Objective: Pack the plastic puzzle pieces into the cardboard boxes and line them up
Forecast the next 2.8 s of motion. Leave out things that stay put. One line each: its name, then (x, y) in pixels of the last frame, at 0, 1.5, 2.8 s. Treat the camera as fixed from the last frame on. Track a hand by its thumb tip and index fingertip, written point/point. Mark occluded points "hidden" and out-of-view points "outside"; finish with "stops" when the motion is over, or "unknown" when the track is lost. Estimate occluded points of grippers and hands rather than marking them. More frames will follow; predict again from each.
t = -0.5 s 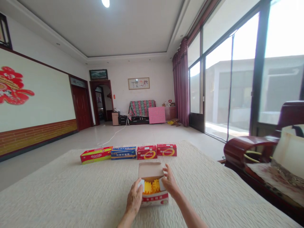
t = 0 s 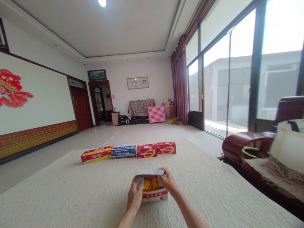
white and red cardboard box: (152, 188) (153, 187) (186, 148)
left hand: (139, 182)/(138, 176) (142, 191)/(145, 183) unknown
right hand: (160, 177)/(157, 171) (166, 192)/(161, 177) (190, 158)/(190, 152)

